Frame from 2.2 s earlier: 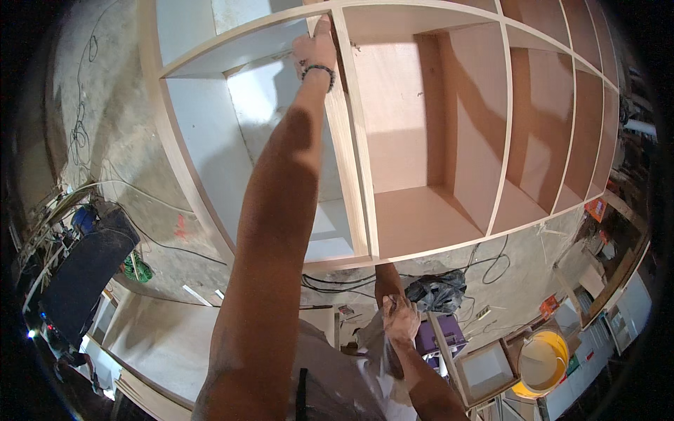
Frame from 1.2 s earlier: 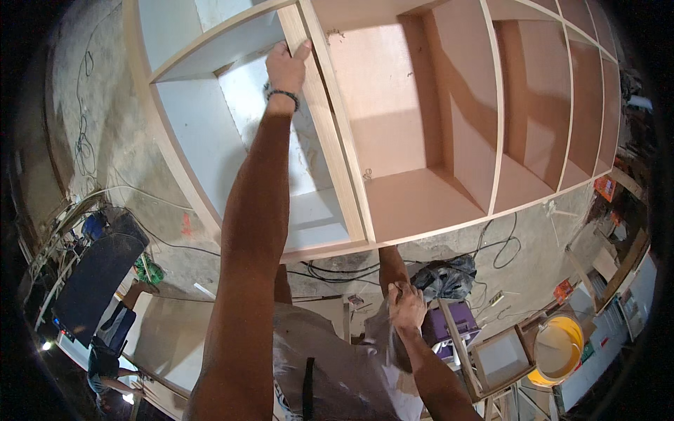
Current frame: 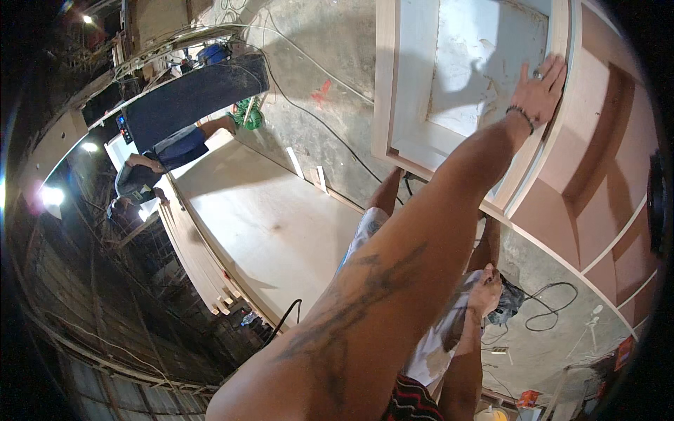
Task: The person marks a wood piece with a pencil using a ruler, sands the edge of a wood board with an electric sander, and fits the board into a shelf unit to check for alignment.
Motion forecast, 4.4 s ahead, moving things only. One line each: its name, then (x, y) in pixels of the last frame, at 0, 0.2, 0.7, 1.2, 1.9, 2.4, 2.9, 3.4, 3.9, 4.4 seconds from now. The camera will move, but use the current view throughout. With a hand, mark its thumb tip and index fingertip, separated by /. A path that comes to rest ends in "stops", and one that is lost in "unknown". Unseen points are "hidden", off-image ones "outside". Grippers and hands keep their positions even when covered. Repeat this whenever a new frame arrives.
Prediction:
left hand: (553, 90)/(560, 61) (516, 149)/(528, 125) (480, 210)/(493, 186) (527, 74)/(516, 90) outside/(524, 9) (526, 2)/(507, 5) (493, 181)/(491, 174) (476, 194)/(484, 185) (478, 194)/(486, 184) (528, 117)/(523, 115)

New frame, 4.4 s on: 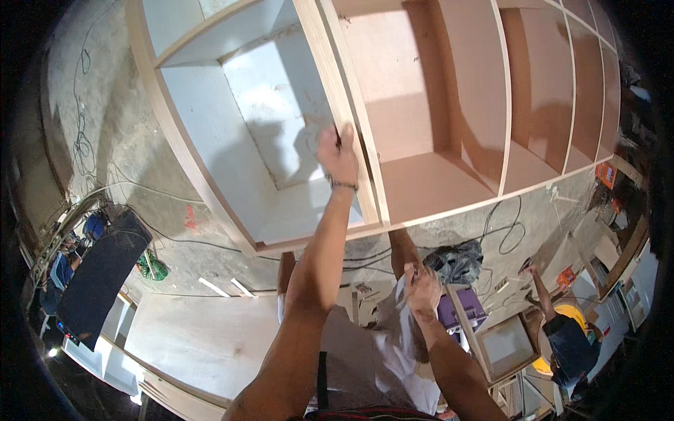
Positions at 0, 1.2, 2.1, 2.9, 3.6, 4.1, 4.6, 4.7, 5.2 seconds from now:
blue pencil: hidden hidden hidden hidden outside outside outside outside (274, 384)
left hand: (354, 126)/(349, 127) (317, 103)/(322, 117) (339, 87)/(326, 86) (252, 240)/(246, 216) (306, 306)/(303, 296) (406, 409)/(413, 402) outside outside outside
right hand: (410, 267)/(417, 267) (415, 261)/(418, 261) (415, 261)/(419, 261) (409, 333)/(411, 326) outside/(336, 417) outside outside outside (284, 392)/(278, 393)

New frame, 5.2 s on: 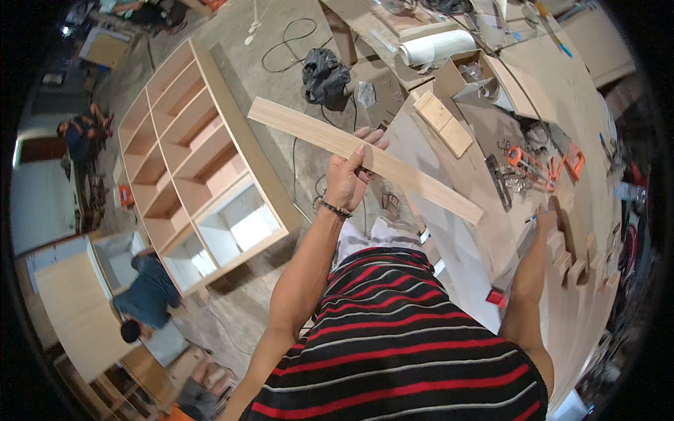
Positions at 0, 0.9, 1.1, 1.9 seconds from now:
long light wood strip: (369, 157) (307, 255) (262, 286) (225, 316)
blue pencil: (531, 219) (353, 243) hidden hidden
left hand: (364, 145)/(368, 129) (279, 242)/(277, 218) (252, 281)/(254, 260) (209, 360)/(210, 357)
right hand: (543, 205)/(552, 214) (363, 252)/(348, 229) (316, 279)/(293, 265) (244, 292)/(224, 291)

